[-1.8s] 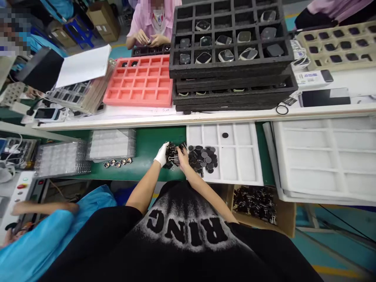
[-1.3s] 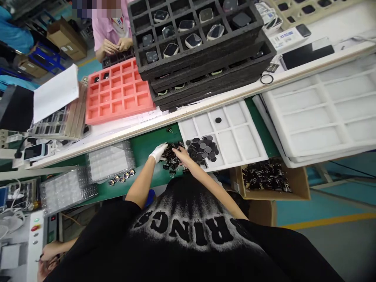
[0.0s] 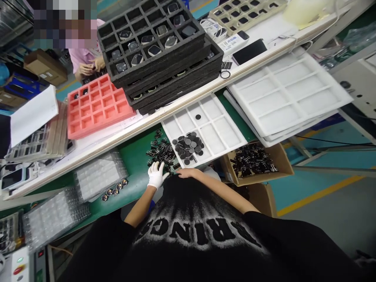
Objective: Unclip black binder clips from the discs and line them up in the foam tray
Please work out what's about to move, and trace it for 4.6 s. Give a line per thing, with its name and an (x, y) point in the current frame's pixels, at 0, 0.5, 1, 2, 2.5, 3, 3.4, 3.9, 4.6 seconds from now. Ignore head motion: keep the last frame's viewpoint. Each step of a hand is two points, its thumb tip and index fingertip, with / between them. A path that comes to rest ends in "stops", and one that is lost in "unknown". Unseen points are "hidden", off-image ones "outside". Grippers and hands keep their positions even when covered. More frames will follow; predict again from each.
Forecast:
bunch of black binder clips: hidden hidden hidden hidden (250, 158) (254, 160) (265, 164) (261, 148) (157, 145)
left hand: (167, 173)/(162, 164) (167, 175)/(165, 166) (169, 174)/(170, 164) (257, 158)/(253, 154) (257, 151)/(247, 149) unknown
right hand: (173, 170)/(173, 170) (200, 167)/(196, 164) (200, 155)/(199, 155) (261, 167)/(260, 166) (260, 160)/(255, 168) (263, 156)/(257, 157) (270, 162)/(267, 162) (264, 144)/(261, 142) (158, 140)/(157, 138)

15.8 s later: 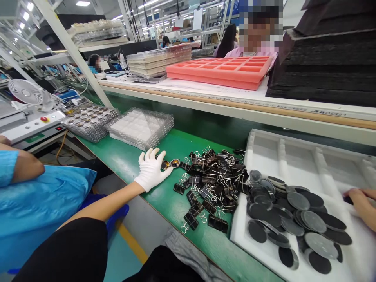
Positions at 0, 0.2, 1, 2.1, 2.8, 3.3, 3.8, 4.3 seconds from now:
black round disc: hidden hidden (361, 199) outside (267, 181) (262, 185) (284, 193) (299, 191)
round watch case: hidden hidden hidden (191, 139) (251, 179) (259, 186) (282, 195) (297, 192)
left hand: (172, 167)/(166, 153) (177, 166)/(179, 154) (179, 161)/(176, 157) (192, 146)/(192, 133) (250, 189)/(271, 167) (259, 198)/(271, 178) (254, 145)/(244, 144) (265, 148)/(251, 150)

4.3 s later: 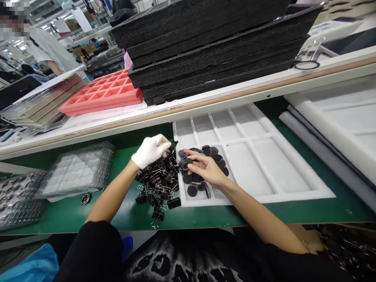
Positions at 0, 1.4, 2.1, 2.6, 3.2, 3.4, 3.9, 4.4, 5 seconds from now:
black round disc: (186, 164) (189, 173) (193, 162) (189, 166) (193, 160) (193, 159) (193, 159) (197, 159) (182, 121)
round watch case: (185, 165) (188, 174) (192, 163) (188, 167) (193, 161) (193, 161) (193, 160) (197, 160) hidden
black binder clip: (173, 146) (180, 173) (198, 157) (194, 164) (200, 155) (201, 152) (198, 154) (205, 154) (186, 121)
black binder clip: hidden hidden (158, 138) (179, 156) (181, 164) (185, 168) (186, 165) (191, 162) (180, 121)
left hand: (169, 142)/(167, 146) (172, 173)/(168, 181) (164, 146)/(159, 144) (184, 154)/(182, 152) (179, 173)/(169, 177) (179, 178)/(167, 182) (181, 175)/(171, 178) (193, 161)/(189, 176) (181, 120)/(178, 119)
right hand: (187, 166)/(184, 162) (188, 173)/(182, 170) (192, 166)/(190, 159) (187, 173)/(183, 162) (193, 163)/(191, 156) (197, 157)/(195, 152) (193, 160)/(191, 155) (199, 158)/(197, 153) (202, 153)/(201, 146)

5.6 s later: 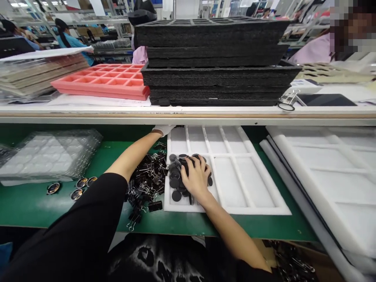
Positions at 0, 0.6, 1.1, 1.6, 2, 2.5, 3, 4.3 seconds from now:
round watch case: hidden hidden (109, 183) (123, 167) (154, 167) (174, 145) (170, 150) (168, 160)
black round disc: hidden hidden (189, 168) (144, 171) (152, 164) (174, 143) (170, 148) (168, 157)
left hand: (176, 123)/(171, 118) (153, 152)/(162, 148) (104, 192)/(108, 182) (121, 174)/(127, 161) (150, 168)/(155, 157) (149, 142)/(150, 143) (159, 142)/(152, 147) (122, 145)/(115, 158)
right hand: (184, 166)/(185, 159) (184, 171)/(186, 164) (184, 170)/(186, 162) (144, 172)/(144, 166) (152, 164)/(156, 159) (172, 144)/(176, 144) (167, 147)/(172, 147) (162, 158)/(164, 152)

